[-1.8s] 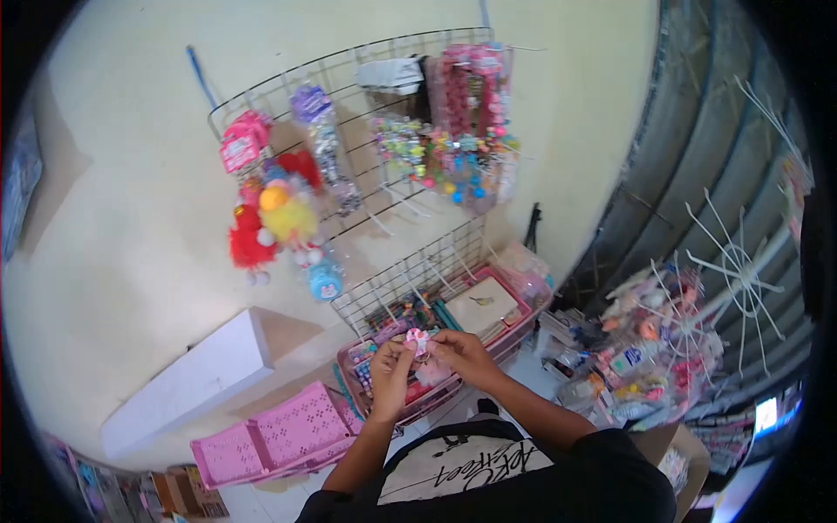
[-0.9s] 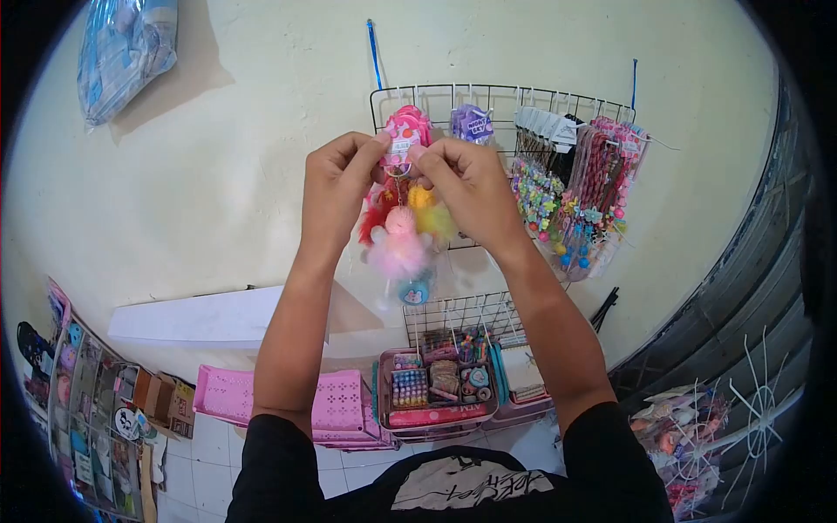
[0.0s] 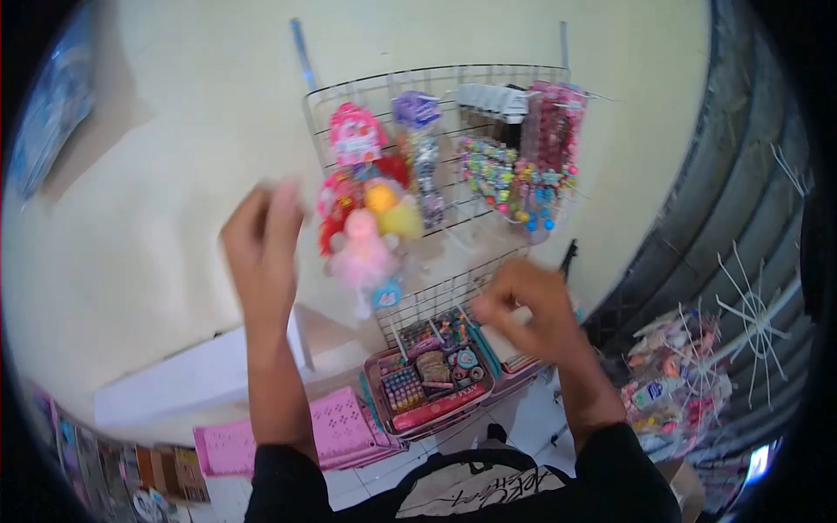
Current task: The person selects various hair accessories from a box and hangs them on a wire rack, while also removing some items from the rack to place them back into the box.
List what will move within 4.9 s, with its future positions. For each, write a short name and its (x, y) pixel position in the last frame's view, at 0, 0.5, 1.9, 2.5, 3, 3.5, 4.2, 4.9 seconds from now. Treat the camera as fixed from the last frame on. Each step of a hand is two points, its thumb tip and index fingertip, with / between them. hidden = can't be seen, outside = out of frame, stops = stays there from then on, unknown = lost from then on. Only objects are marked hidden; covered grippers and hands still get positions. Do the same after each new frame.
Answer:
pink strap keychain: hidden hidden hidden (684, 501) (689, 505) (718, 470) (542, 399) (404, 390)
pale pink strap keychain: hidden hidden hidden hidden outside (686, 494) (535, 423) (420, 285)
left hand: (286, 180)/(294, 224) (541, 454)/(543, 450) (643, 519)/(650, 513) (681, 507)/(677, 511) (690, 506)/(683, 514) (715, 483)/(711, 479) (555, 423)/(553, 414) (430, 398)/(424, 395)
right hand: (477, 310)/(488, 305) (569, 462)/(578, 454) outside outside unknown

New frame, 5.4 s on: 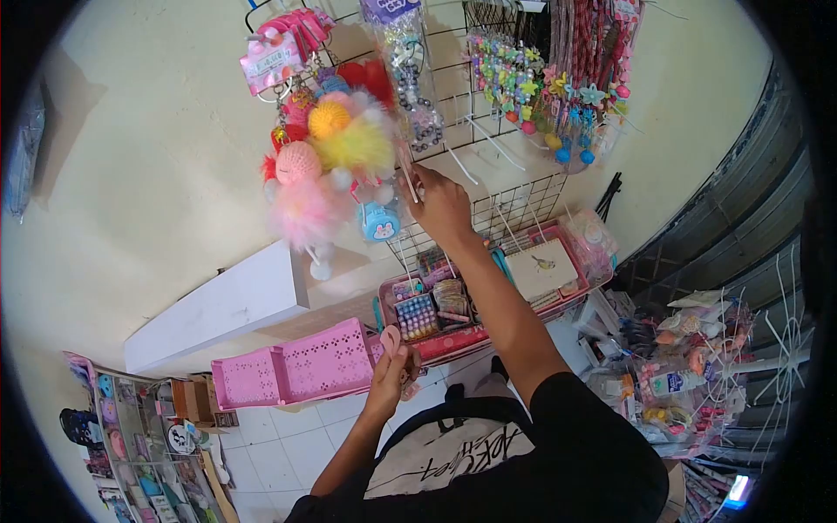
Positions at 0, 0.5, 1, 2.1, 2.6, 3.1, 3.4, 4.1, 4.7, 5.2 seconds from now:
pink strap keychain: (392, 346) (438, 310) (526, 282) (557, 140) hidden hidden hidden hidden hidden hidden
pale pink strap keychain: (408, 177) (406, 201) stops
blue strap keychain: hidden hidden hidden hidden hidden hidden outside outside (649, 520) (659, 517)
left hand: (404, 348)/(412, 360) (444, 308)/(449, 288) (525, 294)/(525, 270) (490, 334)/(484, 313) (411, 431)/(412, 433) (496, 408)/(495, 402) (599, 483)/(606, 476) (628, 519)/(643, 512) (644, 516)/(637, 519) (655, 513)/(649, 515)
right hand: (407, 181)/(416, 180) (448, 348)/(450, 319) (527, 304)/(528, 297) (543, 151)/(544, 129) (528, 399)/(532, 394) (566, 446)/(568, 445) (654, 508)/(652, 504) outside outside outside

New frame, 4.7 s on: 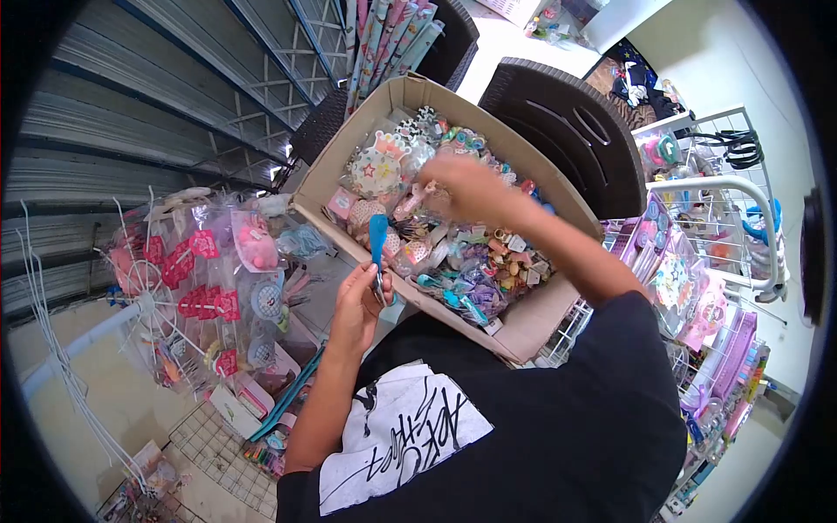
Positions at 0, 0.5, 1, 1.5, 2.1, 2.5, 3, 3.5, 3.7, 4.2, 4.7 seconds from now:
blue strap keychain: (378, 248) (346, 285) (298, 407) (252, 508) outside outside (269, 522) outside outside outside outside
pale green strap keychain: hidden (454, 169) (368, 308) (231, 492) (227, 522) (164, 503) (169, 494) hidden hidden hidden hidden
left hand: (373, 265)/(385, 266) (340, 302)/(352, 297) (293, 410)/(308, 390) (263, 503)/(267, 489) outside outside/(288, 521) outside/(271, 511) outside outside outside outside
right hand: (435, 201)/(425, 184) (469, 170)/(458, 152) (395, 329)/(360, 290) (225, 497)/(211, 481) outside/(236, 521) (168, 505)/(168, 498) (181, 498)/(171, 499) (220, 509)/(218, 497) (248, 498)/(240, 485) (247, 494)/(239, 482) (256, 488)/(246, 476)

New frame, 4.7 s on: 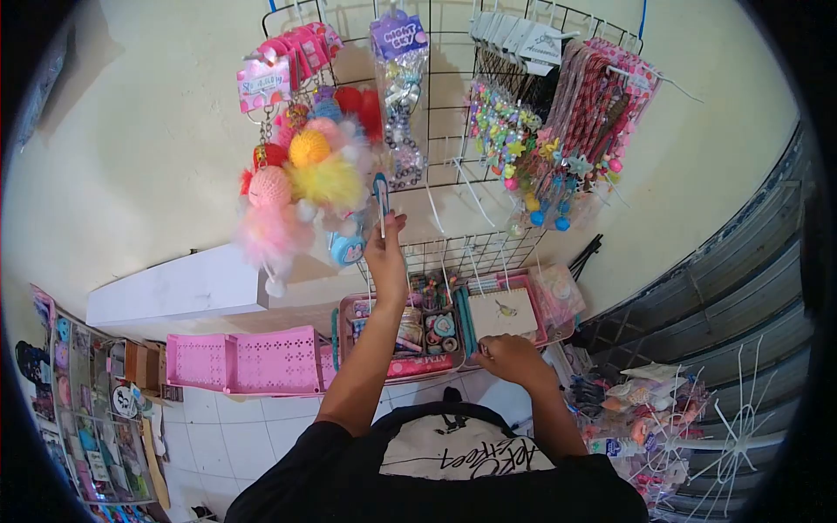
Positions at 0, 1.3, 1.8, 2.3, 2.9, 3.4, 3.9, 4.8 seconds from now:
orange strap keychain: hidden hidden hidden outside outside outside outside (474, 338)
coral red strap keychain: hidden hidden hidden hidden outside outside outside (520, 329)
left hand: (389, 217)/(396, 214) (499, 493)/(506, 481) outside outside outside outside outside (519, 354)/(492, 354)
right hand: (476, 358)/(490, 349) outside outside outside outside outside outside (510, 364)/(519, 351)

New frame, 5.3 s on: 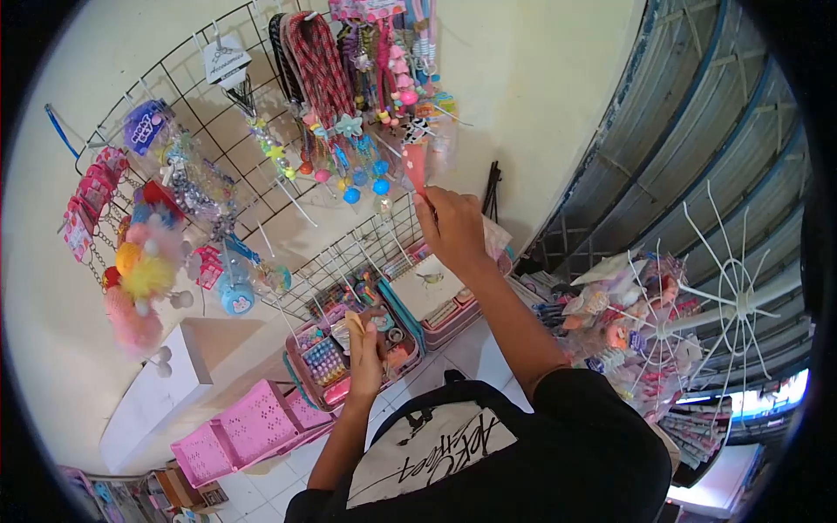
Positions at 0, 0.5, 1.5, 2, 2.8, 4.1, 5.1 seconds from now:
orange strap keychain: (357, 327) (346, 363) (287, 323) (272, 271) (272, 267) hidden hidden
coral red strap keychain: (416, 170) (390, 162) (364, 211) (364, 211) (364, 211) hidden hidden
green flower strap keychain: hidden hidden hidden hidden hidden (585, 519) (641, 506)
left hand: (368, 322)/(378, 313) (352, 352)/(362, 346) (267, 336)/(264, 303) (273, 394)/(261, 368) (363, 414)/(368, 397) (591, 490)/(612, 489) (617, 514)/(626, 510)
right hand: (421, 201)/(427, 205) (388, 185)/(392, 175) (295, 342)/(286, 331) (258, 288)/(254, 276) (374, 389)/(372, 375) outside (647, 522)/(646, 517)

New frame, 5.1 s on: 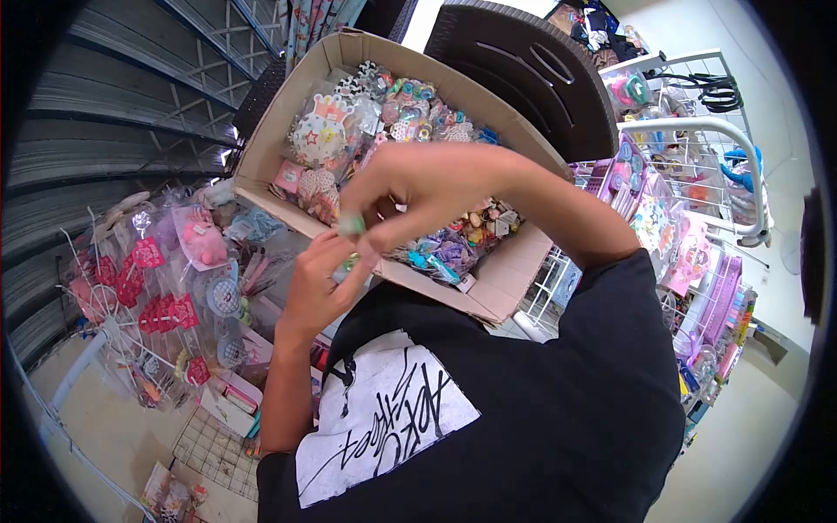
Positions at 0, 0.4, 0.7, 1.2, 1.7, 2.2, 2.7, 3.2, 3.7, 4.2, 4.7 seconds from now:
green flower strap keychain: (349, 238) (225, 260) (229, 268) (234, 274) (240, 279) (244, 274) (239, 274) (242, 273) (248, 275) (242, 295) (227, 403)
pink strap keychain: (369, 155) (369, 155) (369, 155) (369, 155) (369, 155) (369, 155) (369, 155) (369, 155) (367, 155) (370, 98) (255, 432)
teal strap keychain: hidden (398, 247) (393, 235) (436, 191) (434, 193) (434, 193) hidden hidden hidden hidden hidden
left hand: (374, 268)/(373, 235) (232, 281)/(255, 255) (232, 287)/(256, 265) (241, 292)/(262, 271) (248, 298)/(268, 278) (251, 295)/(270, 276) (250, 294)/(266, 274) (237, 289)/(259, 270) (239, 292)/(260, 281) (233, 311)/(254, 302) (255, 399)/(260, 399)
right hand: (379, 257)/(371, 241) (424, 261)/(420, 240) (395, 234)/(399, 229) (461, 191)/(461, 185) (457, 278)/(450, 272) (496, 146)/(492, 136) (461, 214)/(458, 206) (439, 184)/(430, 163) (393, 161)/(392, 151) (391, 95)/(391, 85) (281, 392)/(279, 372)

